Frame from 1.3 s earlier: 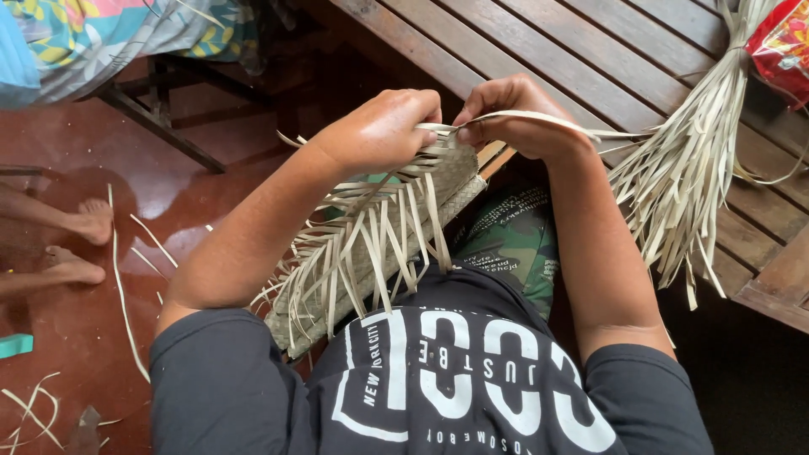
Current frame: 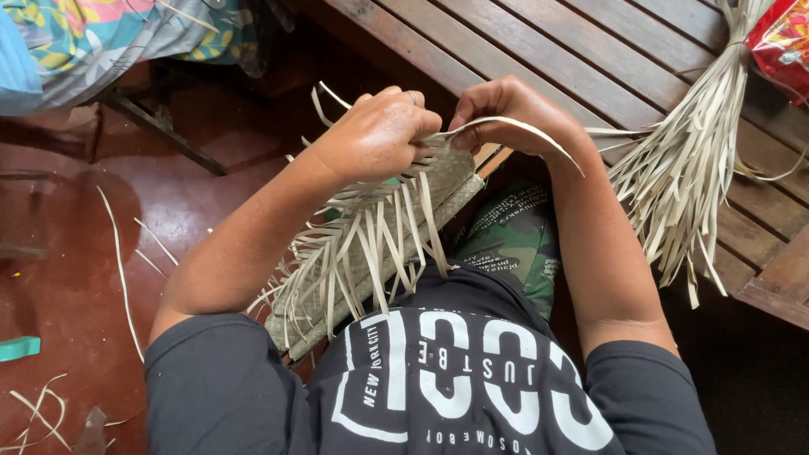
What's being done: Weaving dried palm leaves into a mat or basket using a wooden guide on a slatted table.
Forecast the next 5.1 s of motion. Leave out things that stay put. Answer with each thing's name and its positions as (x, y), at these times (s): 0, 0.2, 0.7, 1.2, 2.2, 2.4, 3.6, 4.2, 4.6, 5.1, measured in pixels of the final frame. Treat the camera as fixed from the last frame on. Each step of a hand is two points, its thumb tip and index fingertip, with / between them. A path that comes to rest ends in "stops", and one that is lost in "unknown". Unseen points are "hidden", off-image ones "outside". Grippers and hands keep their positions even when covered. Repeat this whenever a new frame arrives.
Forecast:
left hand: (425, 149)/(409, 156) (427, 145)/(408, 149) (419, 146)/(410, 154) (399, 143)/(405, 154) (387, 144)/(412, 151) (418, 141)/(406, 152) (404, 150)/(398, 150) (407, 151)/(399, 146) (408, 143)/(397, 143) (402, 143)/(393, 143)
right hand: (455, 145)/(454, 136) (457, 146)/(453, 138) (457, 153)/(455, 149) (467, 151)/(455, 148) (458, 161)/(457, 153) (458, 155)/(463, 153) (464, 175)/(466, 166) (455, 160)/(457, 161) stops

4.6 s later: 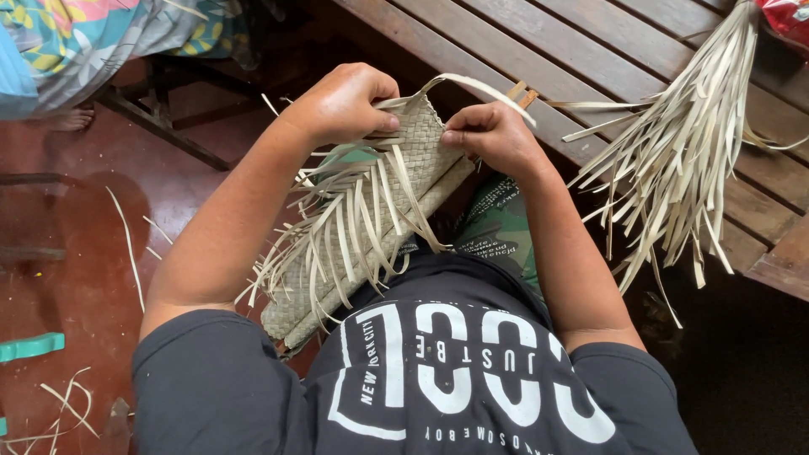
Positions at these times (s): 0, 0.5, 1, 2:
left hand: (394, 127)/(382, 127) (387, 127)/(378, 128) (385, 118)/(373, 121) (368, 109)/(371, 95)
right hand: (439, 141)/(444, 142) (439, 141)/(445, 144) (430, 128)/(431, 131) (480, 112)/(477, 108)

